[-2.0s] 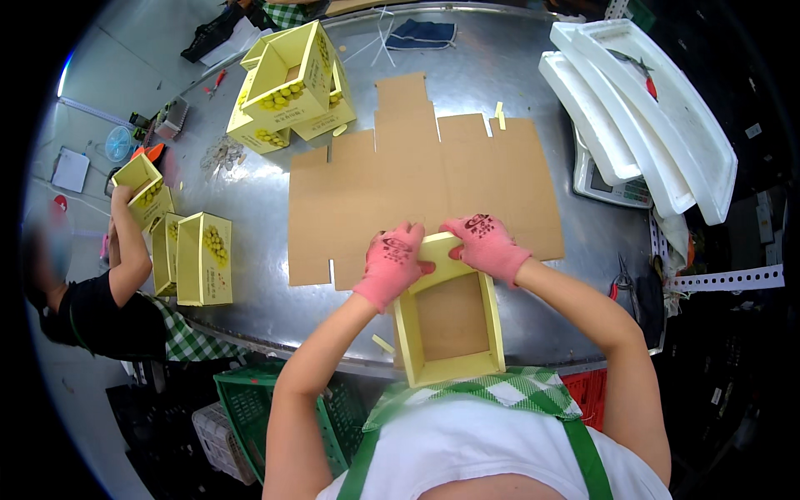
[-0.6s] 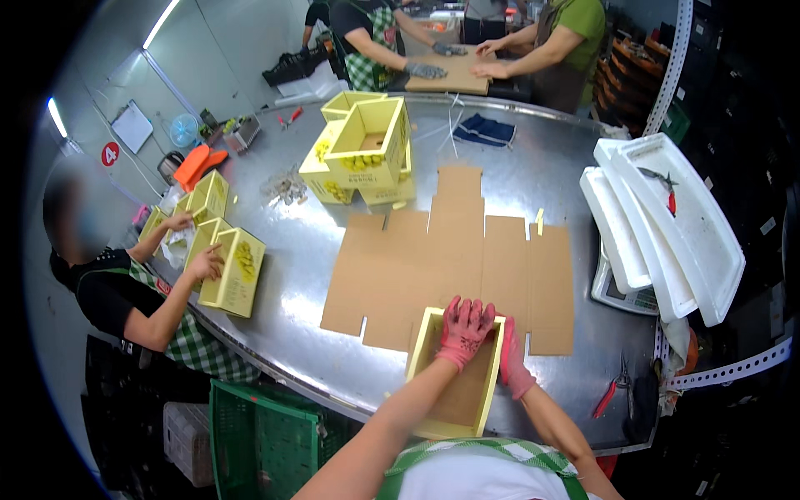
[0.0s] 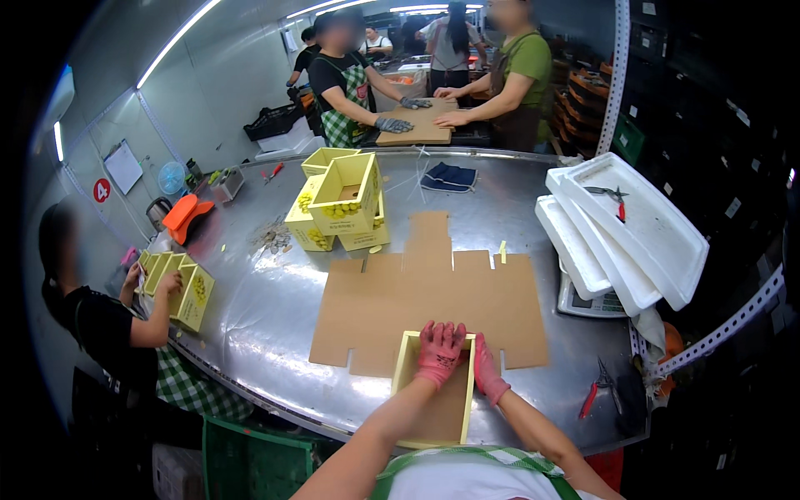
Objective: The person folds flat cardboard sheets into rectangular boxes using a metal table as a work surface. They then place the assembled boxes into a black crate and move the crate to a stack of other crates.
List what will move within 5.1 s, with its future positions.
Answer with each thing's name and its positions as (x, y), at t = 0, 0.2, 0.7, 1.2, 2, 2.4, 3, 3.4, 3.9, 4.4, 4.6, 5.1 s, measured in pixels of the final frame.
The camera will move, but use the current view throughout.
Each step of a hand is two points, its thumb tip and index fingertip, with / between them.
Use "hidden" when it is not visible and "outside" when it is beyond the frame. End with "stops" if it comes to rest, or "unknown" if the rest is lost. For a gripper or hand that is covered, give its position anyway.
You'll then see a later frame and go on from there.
yellow cardboard box with grape print: (432, 389) (434, 386) (432, 390) (447, 388) (448, 387) (444, 383) (444, 383) (442, 361) (428, 320) (360, 188) (365, 188) (365, 201)
brown and yellow foldable cardboard box: (428, 297) (428, 297) (428, 297) (428, 297) (428, 297) (428, 297) (428, 297) (428, 297) (428, 297) (428, 297) (428, 297) (432, 319)
left hand: (461, 347)/(460, 323) (465, 351)/(462, 317) (396, 326)/(411, 321) (416, 342)/(422, 335) (396, 335)/(417, 335) (376, 337)/(390, 329) (373, 352)/(379, 336) (405, 374)/(413, 362) (416, 361)/(413, 343) (339, 210)/(340, 207) (341, 192)/(339, 193) (346, 330)/(318, 324)
right hand: (478, 334)/(468, 334) (477, 335)/(473, 327) (424, 348)/(421, 317) (423, 353)/(418, 321) (424, 341)/(415, 322) (464, 315)/(468, 293) (507, 337)/(497, 327) (488, 379)/(474, 372) (469, 339)/(466, 315) (464, 333)/(465, 311) (475, 347)/(477, 332) (556, 349)/(573, 342)

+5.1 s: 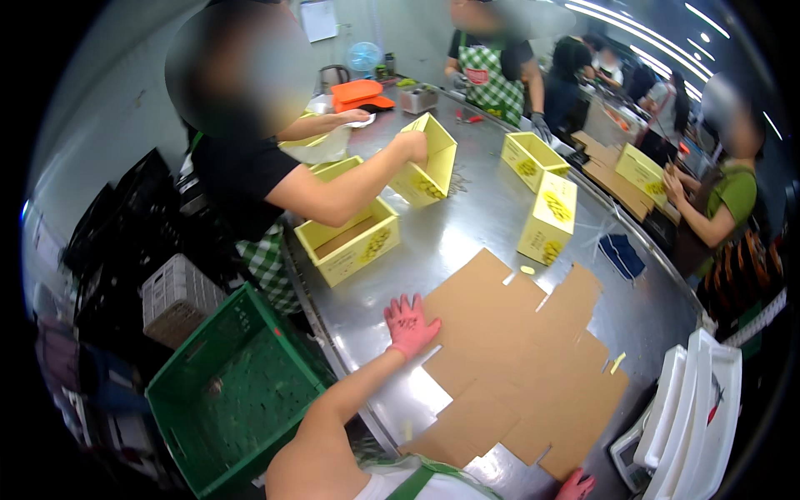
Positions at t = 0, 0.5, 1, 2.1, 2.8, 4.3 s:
brown and yellow foldable cardboard box: (519, 369) (526, 354) (523, 376) (525, 378) (518, 374) (526, 383)
left hand: (443, 321)/(422, 295) (439, 324)/(418, 310) (433, 330)/(421, 306) (433, 337)/(443, 314) (492, 395)/(485, 378) (446, 413)/(477, 413)
right hand: (571, 469)/(584, 474) (580, 458)/(590, 457) (586, 453)/(596, 458) (588, 461)/(594, 465) (523, 433)/(539, 424) (519, 477)/(525, 461)

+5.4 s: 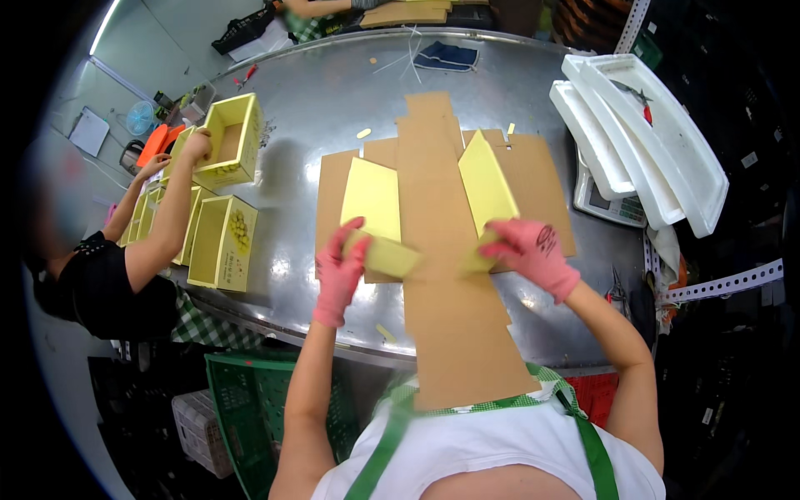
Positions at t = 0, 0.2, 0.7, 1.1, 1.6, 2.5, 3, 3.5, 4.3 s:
brown and yellow foldable cardboard box: (440, 231) (441, 249) (445, 245) (442, 213) (447, 191) (447, 193) (442, 191) (447, 212) (450, 235)
left hand: (364, 239)/(367, 236) (433, 337)/(453, 313) (432, 342)/(451, 316) (423, 276)/(416, 255) (445, 267)/(432, 241) (446, 280)/(446, 266) (457, 275)/(449, 263) (417, 257)/(412, 239) (422, 278)/(424, 268)
right hand: (497, 238)/(494, 211) (493, 319)/(465, 309) (490, 329)/(472, 319) (469, 277)/(476, 247) (474, 269)/(478, 232) (459, 284)/(458, 270) (459, 283)/(449, 274) (464, 297)/(432, 280) (477, 306)/(432, 290)

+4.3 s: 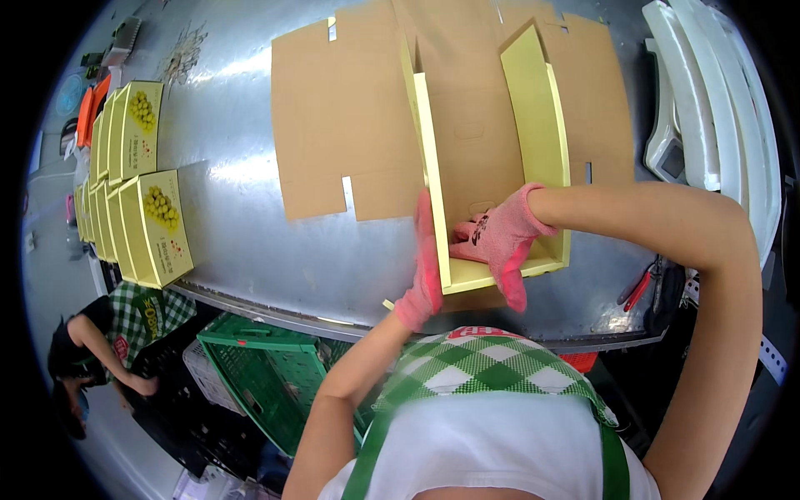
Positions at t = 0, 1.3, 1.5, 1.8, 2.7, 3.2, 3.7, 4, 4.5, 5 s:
brown and yellow foldable cardboard box: (481, 175) (500, 164) (495, 167) (480, 174) (477, 179) (486, 212) (493, 220) (489, 241) (487, 268) (487, 256)
left hand: (440, 233)/(440, 211) (488, 304)/(507, 258) (493, 308)/(522, 263) (487, 317)/(524, 258) (382, 219)/(386, 183) (402, 245)/(423, 221) (466, 123)/(415, 78) (460, 175)/(470, 141) (505, 222)/(499, 201) (502, 217)/(496, 201)
right hand: (520, 305)/(454, 253) (570, 228)/(552, 204) (562, 229)/(537, 201) (541, 236)/(533, 203) (583, 218)/(574, 177) (566, 259)/(550, 213) (542, 132)/(544, 91) (554, 179)/(542, 155) (535, 200)/(526, 174) (573, 124)/(532, 129)

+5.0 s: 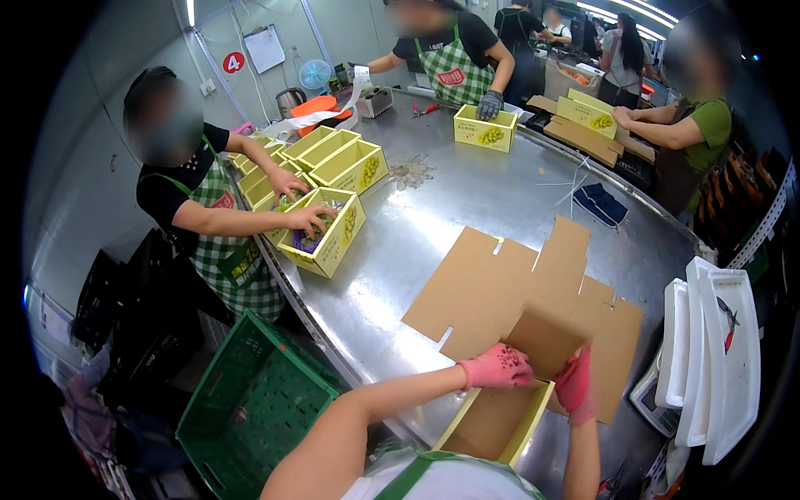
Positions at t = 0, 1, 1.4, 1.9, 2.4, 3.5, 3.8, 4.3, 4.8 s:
brown and yellow foldable cardboard box: (502, 406) (493, 422) (494, 420) (497, 414) (487, 414) (484, 411) (497, 419) stops
left hand: (525, 383)/(526, 376) (509, 390)/(520, 366) (512, 368)/(518, 357) (538, 375)/(554, 352) (535, 385)/(551, 355) (537, 375)/(551, 358) (538, 388)/(550, 358) (500, 328)/(519, 346) (498, 331)/(515, 353)
right hand: (586, 346)/(564, 346) (536, 403)/(539, 376) (544, 385)/(542, 375) (542, 384)/(561, 361) (566, 389)/(544, 377) (532, 391)/(544, 381) (571, 381)/(563, 374) (505, 367)/(523, 335) (514, 360)/(518, 341)

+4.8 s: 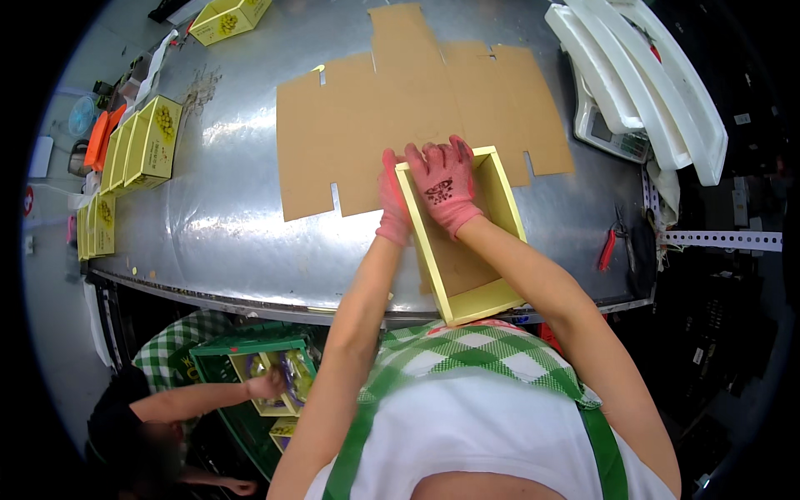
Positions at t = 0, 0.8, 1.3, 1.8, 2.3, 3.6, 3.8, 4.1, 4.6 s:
brown and yellow foldable cardboard box: (462, 237) (455, 227) (453, 244) (457, 242) (437, 188) (422, 209) (422, 207) (426, 213) (429, 208)
left hand: (383, 152)/(419, 161) (378, 148)/(387, 127) (378, 161)/(394, 145) (414, 261)/(405, 236) (397, 229)/(385, 203) (463, 309)/(480, 264) (466, 307)/(482, 265) (469, 309)/(475, 275) (473, 301)/(467, 264)
right hand: (422, 168)/(411, 147) (485, 129)/(458, 124) (488, 156)/(464, 148) (521, 244)/(503, 240) (514, 208)/(488, 193) (482, 236)/(476, 211) (475, 238)/(475, 213) (533, 203)/(522, 186) (505, 213)/(492, 195)

